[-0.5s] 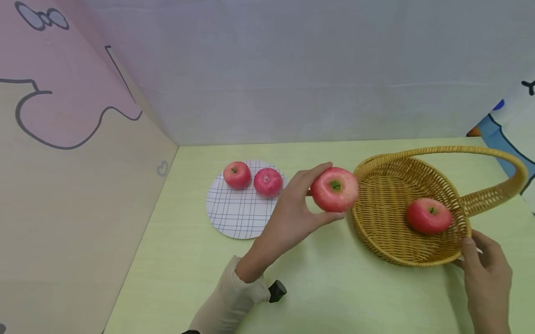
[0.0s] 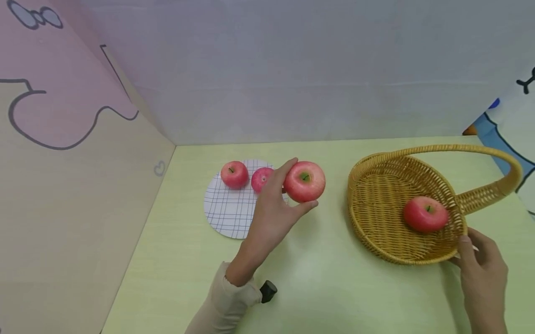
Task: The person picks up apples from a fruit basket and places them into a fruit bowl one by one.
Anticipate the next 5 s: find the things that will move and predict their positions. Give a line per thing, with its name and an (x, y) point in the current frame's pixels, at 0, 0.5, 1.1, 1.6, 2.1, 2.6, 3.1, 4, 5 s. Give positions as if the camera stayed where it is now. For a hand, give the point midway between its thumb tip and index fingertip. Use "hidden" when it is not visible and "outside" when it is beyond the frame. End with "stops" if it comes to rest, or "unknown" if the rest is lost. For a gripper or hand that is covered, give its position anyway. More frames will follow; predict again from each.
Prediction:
red apple: (304, 181) (275, 177) (254, 184) (237, 188) (229, 193) (227, 198) stops
left hand: (305, 181) (276, 177) (254, 184) (237, 186) (229, 192) (226, 197) (226, 199) (223, 200) (253, 201)

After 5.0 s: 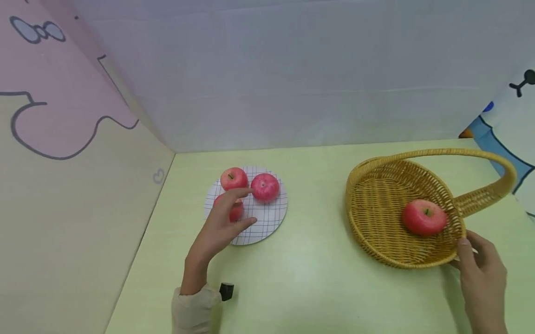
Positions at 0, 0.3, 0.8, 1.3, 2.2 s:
left hand: (252, 207) (268, 209) (308, 218) (342, 217) (389, 211)

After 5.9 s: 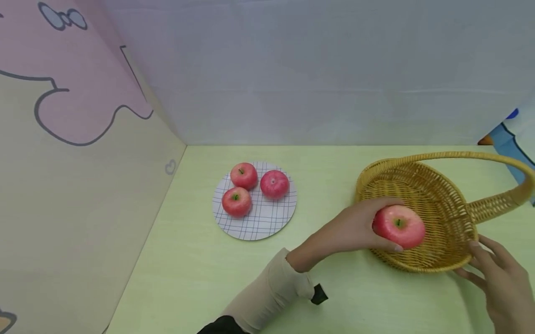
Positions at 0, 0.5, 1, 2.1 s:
red apple: (400, 226) (351, 215) (321, 210) hidden
left hand: (403, 227) (355, 215) (320, 209) unknown
right hand: (469, 231) (467, 223) (463, 222) unknown

